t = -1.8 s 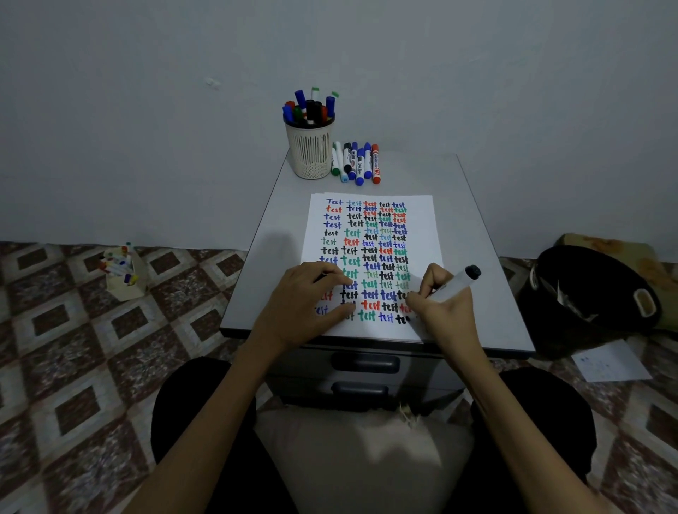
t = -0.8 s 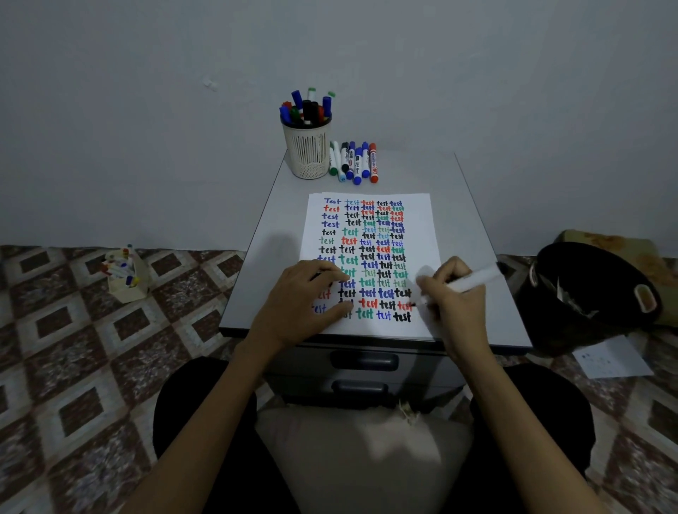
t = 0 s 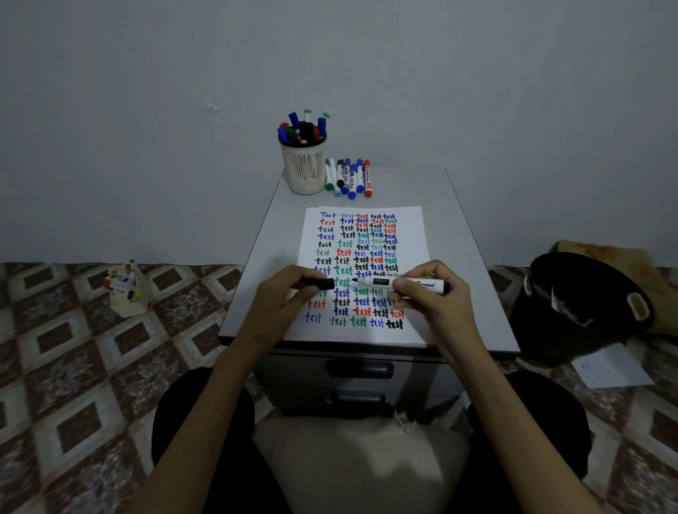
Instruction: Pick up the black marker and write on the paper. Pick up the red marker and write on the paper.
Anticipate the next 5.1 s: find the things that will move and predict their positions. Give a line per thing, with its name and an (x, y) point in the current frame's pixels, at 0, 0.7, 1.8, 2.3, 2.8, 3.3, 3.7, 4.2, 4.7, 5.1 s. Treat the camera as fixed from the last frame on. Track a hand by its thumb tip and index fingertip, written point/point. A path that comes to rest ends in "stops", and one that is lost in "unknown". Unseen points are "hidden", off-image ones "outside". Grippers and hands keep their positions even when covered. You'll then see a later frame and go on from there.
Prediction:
black whiteboard marker: (403, 284) (404, 283) (356, 299) (351, 307) (342, 290) (348, 124) (322, 73) (314, 87) hidden hidden
black marker cap: (323, 284) (340, 282) (317, 296) (312, 304) (317, 286) (351, 100) (328, 49) (316, 63) hidden hidden
left hand: (315, 285)/(323, 277) (334, 280)/(343, 271) (328, 267)/(346, 271) (317, 240)/(363, 281) (334, 229)/(355, 247) (316, 265)/(312, 246) (312, 263)/(309, 246) (308, 261)/(309, 248) stops
right hand: (398, 282)/(405, 278) (395, 284)/(402, 279) (352, 300)/(346, 293) (347, 306)/(339, 298) (341, 294)/(339, 287) (339, 137)/(362, 76) (316, 78)/(331, 31) (315, 91)/(319, 45) (314, 112)/(313, 123) (370, 184)/(367, 180)

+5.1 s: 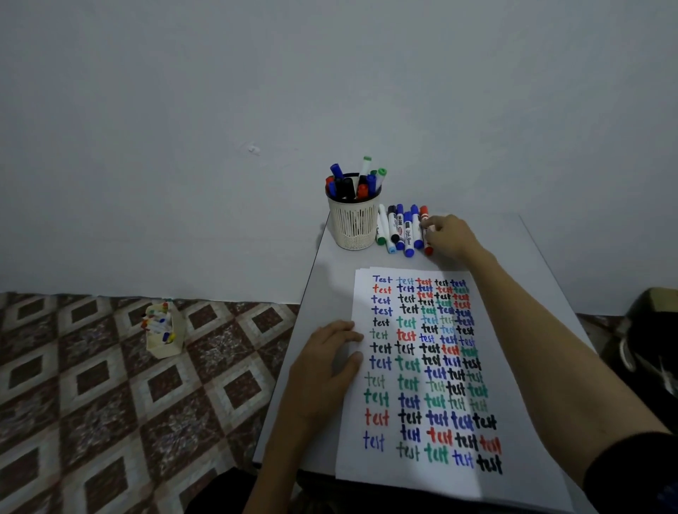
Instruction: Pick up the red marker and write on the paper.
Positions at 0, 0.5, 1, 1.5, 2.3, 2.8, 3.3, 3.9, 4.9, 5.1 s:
red whiteboard marker: (427, 230) (456, 216) (502, 426) (627, 504) (541, 262) (516, 249) (517, 248) (514, 248) (521, 246) (515, 248)
red marker cap: hidden (441, 196) (460, 286) (501, 472) (406, 372) (408, 379) stops
left hand: (361, 352)/(362, 335) (362, 354)/(361, 336) (442, 410)/(441, 411) (532, 476)/(529, 467) (421, 386)/(404, 337) stops
right hand: (428, 237)/(424, 230) (453, 222)/(458, 208) (469, 403)/(479, 394) (513, 466)/(545, 447) (476, 265)/(491, 264) (470, 262)/(487, 262) (472, 261)/(486, 262) (472, 262)/(486, 263) (482, 257)/(494, 260) (478, 258)/(490, 260)

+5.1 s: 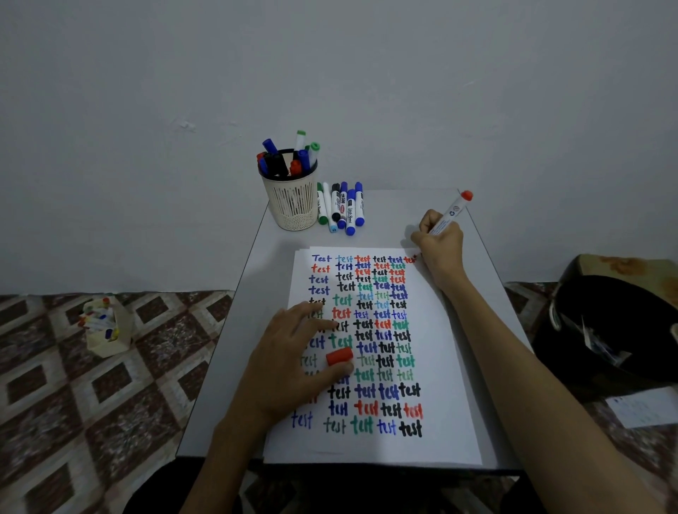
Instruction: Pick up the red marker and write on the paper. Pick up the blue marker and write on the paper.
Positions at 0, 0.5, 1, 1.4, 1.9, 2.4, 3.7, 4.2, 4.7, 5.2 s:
red whiteboard marker: (444, 221) (436, 246) (417, 332) (381, 344) (367, 351) (341, 281) (283, 158) stops
red marker cap: (339, 356) (335, 353) (319, 342) (320, 348) (315, 351) (310, 280) (282, 153) stops
blue whiteboard marker: (359, 205) (359, 205) (359, 205) (359, 205) (359, 205) (359, 205) (359, 205) (359, 205) (372, 228) (353, 312)
left hand: (353, 366)/(337, 319) (346, 357)/(337, 339) (326, 344)/(321, 322) (324, 348)/(323, 326) (320, 347)/(321, 331) (315, 331)/(298, 286) (314, 329)/(304, 293) (314, 330)/(304, 296) (313, 331)/(304, 294) (336, 340)/(317, 301)
right hand: (415, 234)/(424, 235) (399, 241)/(404, 238) (393, 330)/(404, 324) (378, 353)/(380, 335) (369, 352)/(374, 343) (359, 278)/(326, 251) (313, 131)/(300, 116) (371, 228)/(362, 205) (375, 229)/(368, 219) (360, 292)/(369, 285)

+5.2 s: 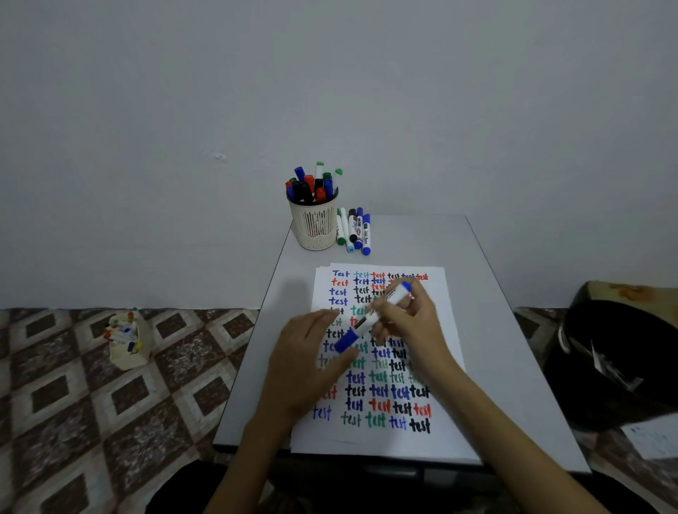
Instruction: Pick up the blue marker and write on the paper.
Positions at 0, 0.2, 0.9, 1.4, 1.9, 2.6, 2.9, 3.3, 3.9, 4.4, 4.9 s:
blue whiteboard marker: (373, 317) (379, 334) (390, 339) (468, 257) (456, 258) (451, 259) (459, 257) (454, 256) (457, 257) (460, 255) (432, 277)
blue marker cap: (345, 341) (337, 344) (339, 367) (337, 367) (338, 367) (337, 368) (337, 368) (338, 367) (338, 367) (338, 367) (335, 357)
left hand: (356, 344)/(338, 310) (349, 346)/(347, 335) (361, 360)/(362, 341) (362, 360)/(351, 328) (366, 363)/(352, 329) (365, 363)/(351, 330) (365, 363)/(351, 330) (365, 363)/(351, 329) (366, 363)/(352, 331) (365, 363)/(352, 331) (342, 364)/(345, 344)
right hand: (377, 302)/(386, 296) (349, 337)/(368, 331) (354, 341)/(373, 337) (426, 254)/(444, 259) (426, 266)/(438, 267) (425, 264)/(436, 266) (429, 265)/(440, 266) (429, 266)/(439, 266) (433, 262)/(443, 265) (433, 262)/(445, 263) (416, 277)/(410, 270)

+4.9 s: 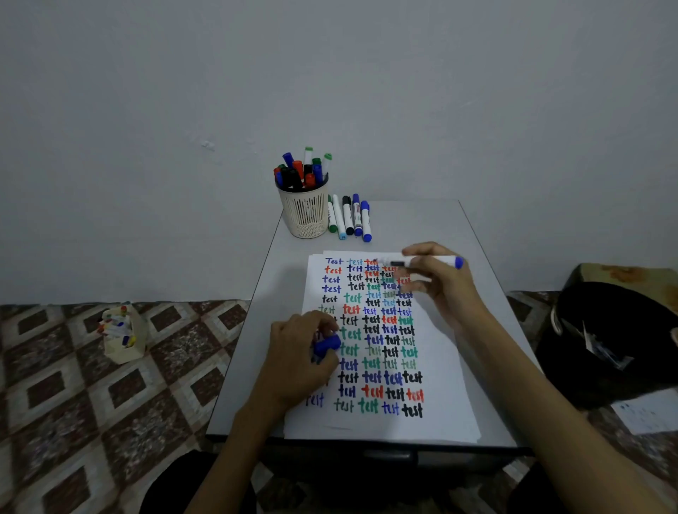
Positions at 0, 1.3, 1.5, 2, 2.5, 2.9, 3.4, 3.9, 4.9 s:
blue whiteboard marker: (424, 262) (346, 325) (348, 327) (348, 192) (307, 148) (318, 176) stops
blue marker cap: (327, 344) (310, 325) (311, 328) (338, 174) (306, 129) (318, 172) stops
blue whiteboard marker: (366, 221) (366, 221) (366, 221) (366, 221) (366, 221) (366, 221) (388, 211) (346, 302) (395, 278)
blue marker cap: hidden hidden hidden hidden hidden hidden (381, 194) (321, 331) (316, 341)
left hand: (335, 351)/(338, 331) (314, 328)/(318, 318) (317, 330)/(320, 317) (319, 325)/(312, 297) (313, 333)/(318, 302) (318, 327)/(318, 302) (324, 326)/(319, 302) (333, 326)/(336, 308) (341, 332)/(335, 305)
right hand: (408, 263)/(401, 256) (339, 325)/(339, 316) (339, 327)/(340, 317) (352, 203)/(336, 157) (313, 145)/(305, 124) (364, 193)/(355, 178) (387, 221)/(388, 212) (341, 304)/(344, 295) (359, 285)/(369, 281)

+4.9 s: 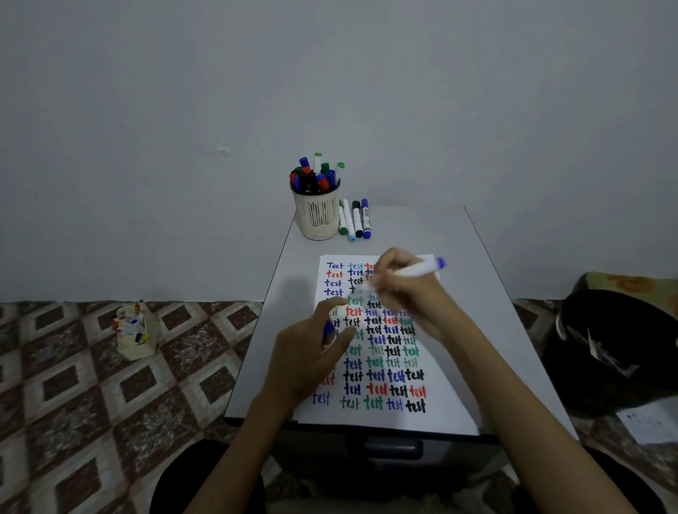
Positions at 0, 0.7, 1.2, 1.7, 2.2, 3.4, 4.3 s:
blue whiteboard marker: (405, 273) (441, 249) (438, 248) (442, 248) (447, 247) (466, 247) (401, 302)
blue marker cap: (328, 333) (338, 339) (334, 340) (334, 342) (334, 341) (332, 340) (335, 316)
left hand: (352, 324)/(347, 299) (357, 337)/(357, 320) (355, 337)/(356, 321) (356, 337)/(355, 321) (356, 337)/(355, 320) (352, 340)/(353, 319) (337, 319)/(337, 304)
right hand: (370, 282)/(379, 277) (415, 263)/(427, 258) (415, 263)/(425, 259) (417, 263)/(427, 259) (421, 260)/(431, 257) (431, 242)/(450, 247) (394, 305)/(399, 297)

